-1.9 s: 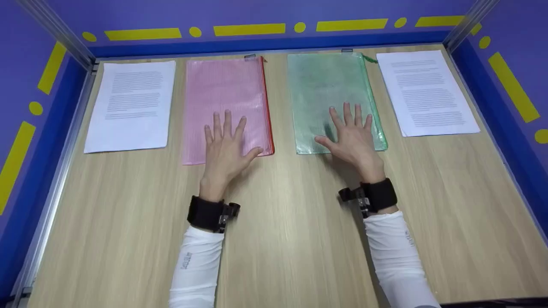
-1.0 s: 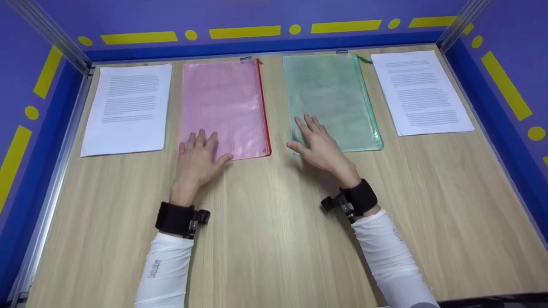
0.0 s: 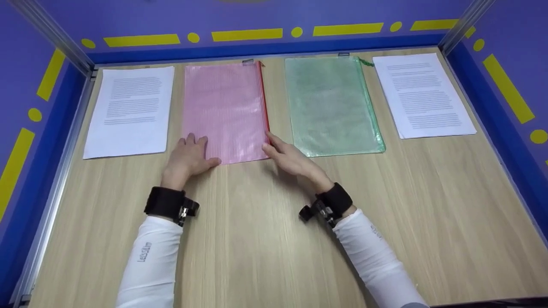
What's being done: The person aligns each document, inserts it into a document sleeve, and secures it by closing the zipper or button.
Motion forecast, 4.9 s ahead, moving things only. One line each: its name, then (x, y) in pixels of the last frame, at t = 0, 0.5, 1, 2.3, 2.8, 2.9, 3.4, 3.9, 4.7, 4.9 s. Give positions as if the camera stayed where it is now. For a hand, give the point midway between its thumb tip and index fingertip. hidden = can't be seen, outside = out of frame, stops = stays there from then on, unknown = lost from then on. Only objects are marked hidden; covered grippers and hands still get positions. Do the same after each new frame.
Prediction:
pink mesh document sleeve with red zipper: (225, 111) (228, 110) (234, 112) (263, 121) (268, 129) (270, 129) (269, 135) (275, 135) (286, 136) (288, 136)
left hand: (216, 151) (222, 154) (235, 159) (242, 154) (217, 138) (216, 135) (214, 126) (218, 127) (233, 130) (234, 126)
right hand: (268, 140) (281, 127) (280, 135) (303, 133) (310, 131) (312, 131) (312, 132) (322, 130) (346, 106) (349, 109)

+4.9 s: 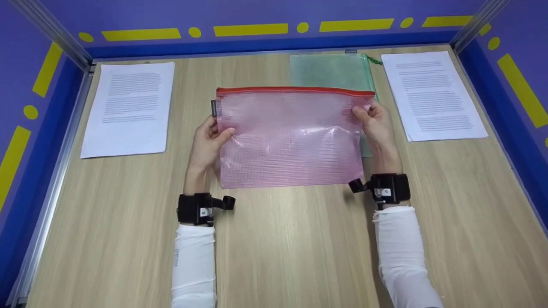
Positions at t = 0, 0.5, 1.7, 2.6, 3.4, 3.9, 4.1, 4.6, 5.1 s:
left hand: (236, 127) (240, 121) (254, 116) (262, 119) (263, 120) stops
right hand: (356, 111) (354, 112) (313, 118) (263, 134) (271, 124) (285, 112) (289, 109) (304, 104) (329, 100)

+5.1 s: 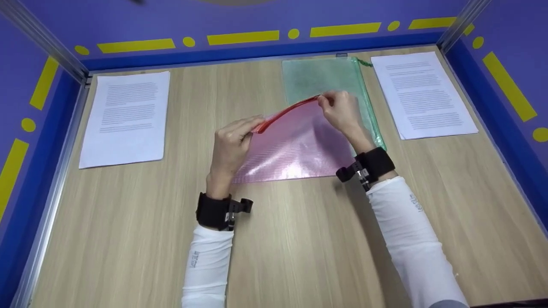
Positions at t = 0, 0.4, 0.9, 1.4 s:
left hand: (262, 125) (260, 124) (255, 125) (250, 125)
right hand: (322, 102) (336, 101) (350, 101) (359, 101)

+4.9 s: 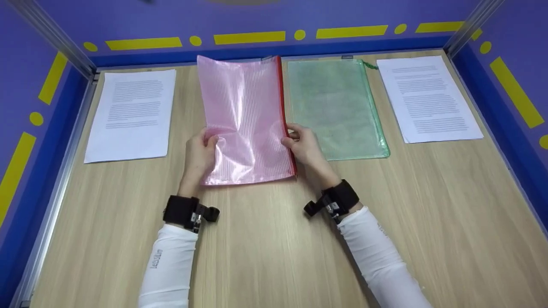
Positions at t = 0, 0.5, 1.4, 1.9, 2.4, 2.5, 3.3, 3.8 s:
stack of white printed pages: (133, 115) (133, 115) (133, 115) (133, 115) (133, 115) (133, 115) (144, 120) (150, 124)
left hand: (221, 137) (209, 137) (242, 168) (239, 160) (200, 151) (189, 151) (178, 157) (159, 153)
right hand: (287, 135) (285, 139) (281, 171) (278, 168) (280, 170) stops

